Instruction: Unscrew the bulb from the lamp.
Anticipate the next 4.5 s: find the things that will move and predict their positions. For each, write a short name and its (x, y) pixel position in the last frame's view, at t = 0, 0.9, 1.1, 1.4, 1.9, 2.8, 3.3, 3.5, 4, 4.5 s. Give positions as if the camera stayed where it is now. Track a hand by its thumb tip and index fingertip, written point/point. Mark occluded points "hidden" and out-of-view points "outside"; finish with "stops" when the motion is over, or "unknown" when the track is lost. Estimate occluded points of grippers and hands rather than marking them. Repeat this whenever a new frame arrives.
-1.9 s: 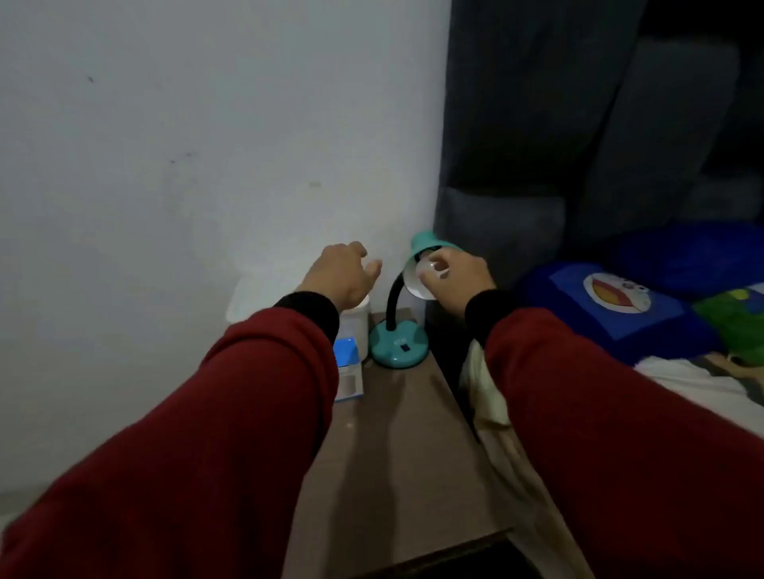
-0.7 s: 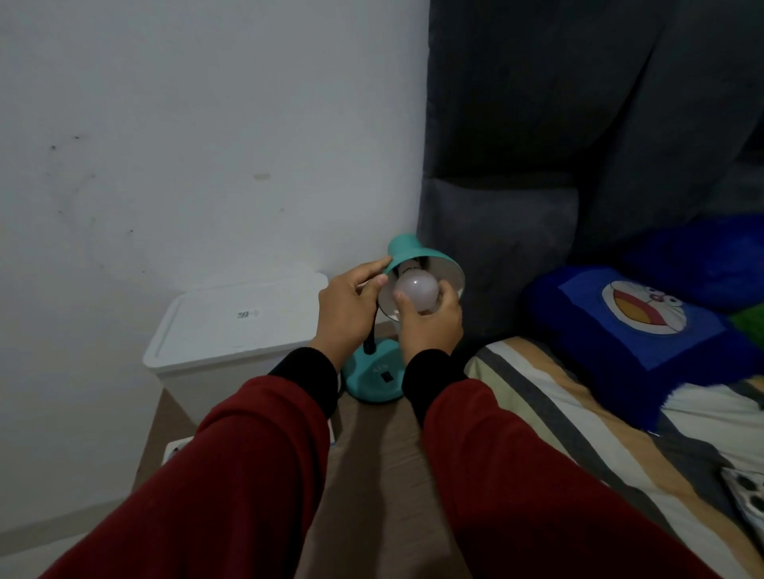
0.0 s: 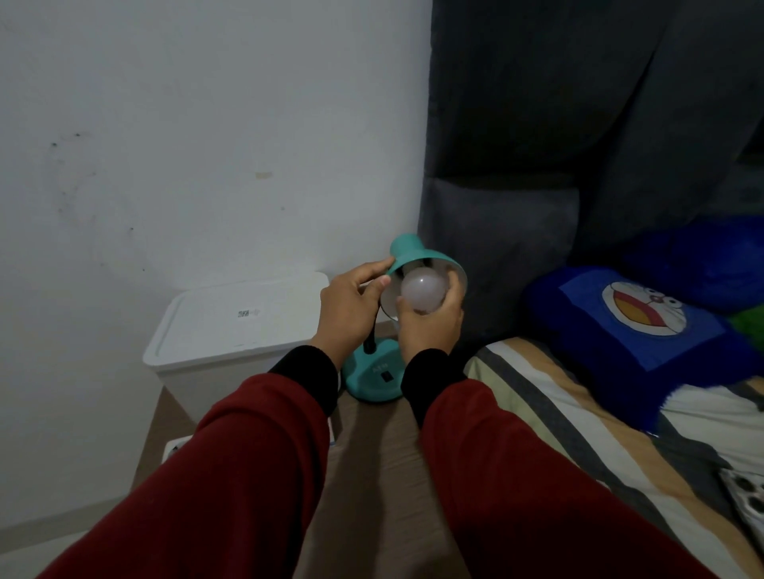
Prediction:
right hand: (396, 294)/(446, 271) (401, 284)/(447, 277) (401, 279)/(451, 272) (400, 286)/(447, 277) (402, 282)/(451, 276) (404, 285)/(450, 269) (408, 277)/(444, 267) (405, 285)/(448, 273) (401, 289)/(447, 275) (403, 308)/(441, 284)

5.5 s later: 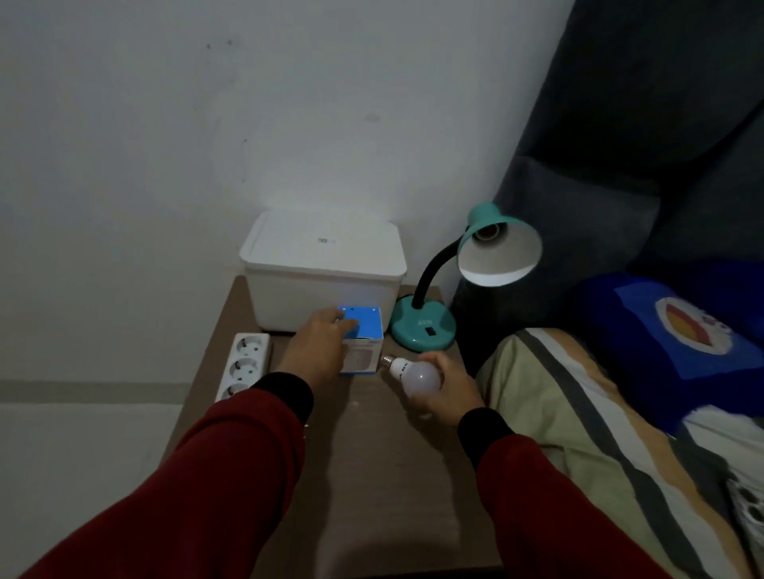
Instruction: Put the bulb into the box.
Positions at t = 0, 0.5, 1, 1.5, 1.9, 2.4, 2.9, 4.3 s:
white light bulb: hidden hidden hidden hidden (357, 325) (357, 325) (358, 318) (406, 305)
left hand: (345, 342)/(353, 313) (345, 340)/(347, 328) (347, 333)/(338, 312) (344, 329)/(338, 304) (348, 332)/(342, 275) (357, 336)/(344, 260) (358, 336)/(344, 259) (344, 327)/(345, 325)
right hand: (410, 397)/(417, 358) (403, 402)/(409, 361) (364, 341)/(379, 312) (367, 337)/(382, 306) (374, 317)/(383, 295) (347, 332)/(360, 307) (351, 324)/(371, 291) (409, 298)/(417, 278)

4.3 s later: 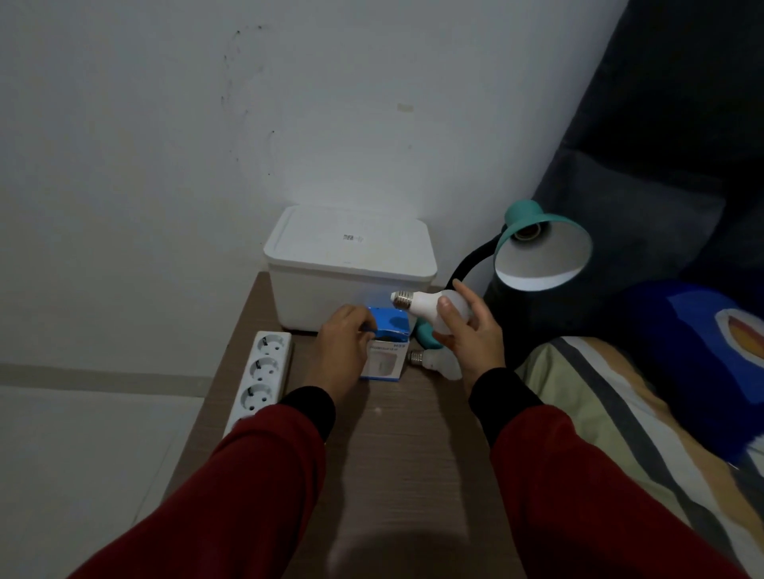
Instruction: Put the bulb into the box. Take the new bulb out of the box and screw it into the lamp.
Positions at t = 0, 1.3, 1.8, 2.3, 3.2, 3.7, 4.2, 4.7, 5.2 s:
white light bulb: (437, 308) (541, 255) (538, 254) (540, 254) (544, 253) (544, 253) (540, 252) stops
left hand: (369, 329)/(371, 327) (518, 221)/(528, 209) stops
right hand: (440, 301)/(450, 280) (515, 254)/(557, 249) (520, 254)/(556, 251) (525, 248)/(568, 259) (530, 244)/(565, 261) (538, 239)/(552, 265) (536, 235)/(542, 261) (532, 239)/(548, 258) (537, 243)/(546, 262)

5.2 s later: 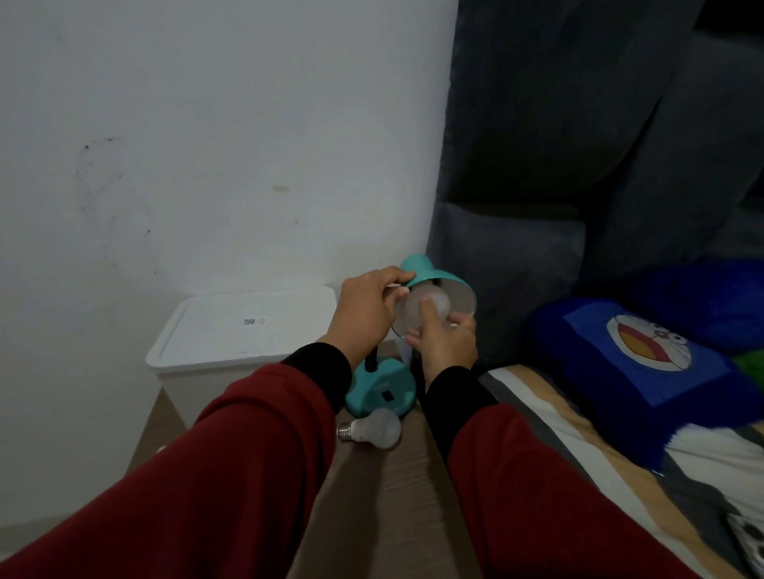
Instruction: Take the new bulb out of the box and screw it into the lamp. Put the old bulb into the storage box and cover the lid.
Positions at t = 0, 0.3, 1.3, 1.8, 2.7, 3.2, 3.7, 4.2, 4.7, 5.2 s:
white storage box lid: (250, 324) (250, 324) (250, 324) (250, 324) (250, 324) (252, 324) (252, 317) (239, 301) (259, 434) (304, 537)
left hand: (399, 287)/(409, 273) (398, 287)/(408, 272) (399, 288)/(411, 272) (392, 302)/(379, 267) (189, 373)/(173, 331) (198, 376)/(188, 332) (195, 354)/(184, 327) (167, 343)/(144, 323) (151, 578)/(114, 518) outside
right hand: (423, 298)/(442, 310) (425, 297)/(441, 310) (424, 292)/(424, 311) (407, 331)/(432, 333) (296, 375)/(309, 317) (298, 359)/(302, 330) (296, 339)/(301, 315) (279, 325)/(302, 299) (319, 532)/(350, 469) outside

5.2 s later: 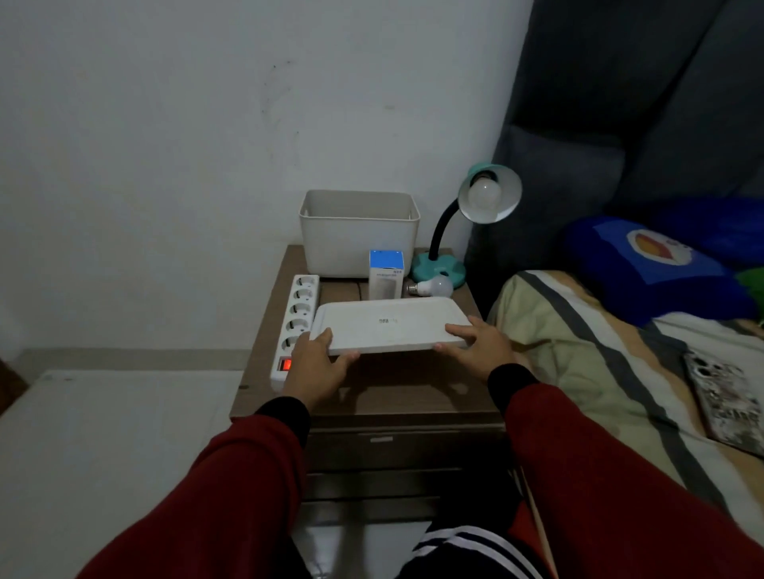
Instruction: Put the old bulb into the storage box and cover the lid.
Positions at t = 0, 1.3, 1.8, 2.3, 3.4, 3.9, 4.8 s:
white light bulb: (434, 286) (434, 286) (431, 285) (437, 229) (373, 221) (378, 215) (378, 215)
white storage box lid: (388, 324) (388, 362) stops
left hand: (355, 349)/(326, 327) (348, 293)/(335, 289) (348, 291)/(335, 293) (353, 239)/(338, 231) (341, 224)/(331, 220) (338, 198)/(330, 197) (353, 342)/(332, 323)
right hand: (433, 348)/(448, 330) (435, 293)/(435, 279) (426, 297)/(433, 272) (428, 236)/(438, 217) (373, 228)/(375, 210) (382, 200)/(389, 192) (420, 338)/(438, 317)

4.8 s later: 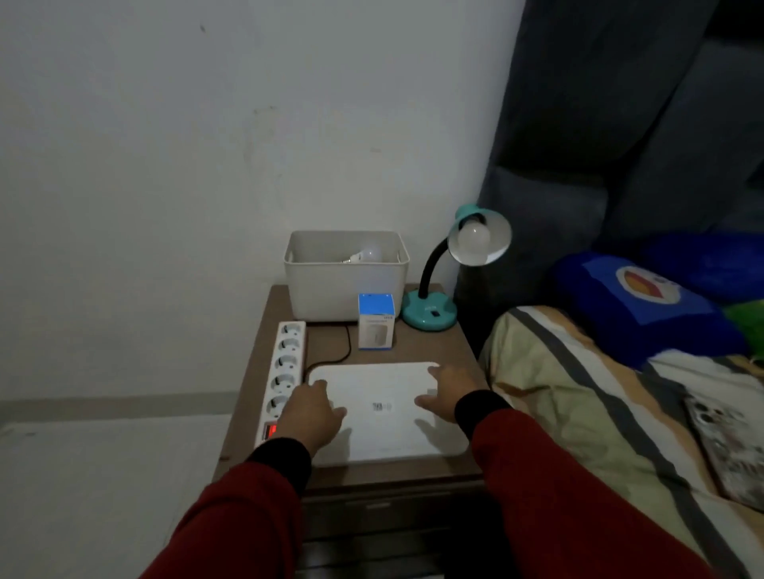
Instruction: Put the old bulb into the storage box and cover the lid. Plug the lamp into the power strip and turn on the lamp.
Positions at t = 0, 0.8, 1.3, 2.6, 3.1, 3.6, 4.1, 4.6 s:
white storage box lid: (381, 409) (385, 398) (369, 306) (344, 246) stops
left hand: (344, 404)/(320, 381) (373, 433)/(335, 425) (351, 335)/(304, 303) (318, 247)/(299, 251) (291, 254)/(278, 257) (256, 293)/(246, 292) (268, 384)/(266, 373) (268, 385)/(267, 368)
right hand: (415, 395)/(432, 368) (427, 420)/(453, 400) (415, 333)/(439, 333) (383, 248)/(396, 254) (387, 259)/(396, 259) (352, 301)/(367, 299) (319, 389)/(320, 367) (315, 378)/(318, 357)

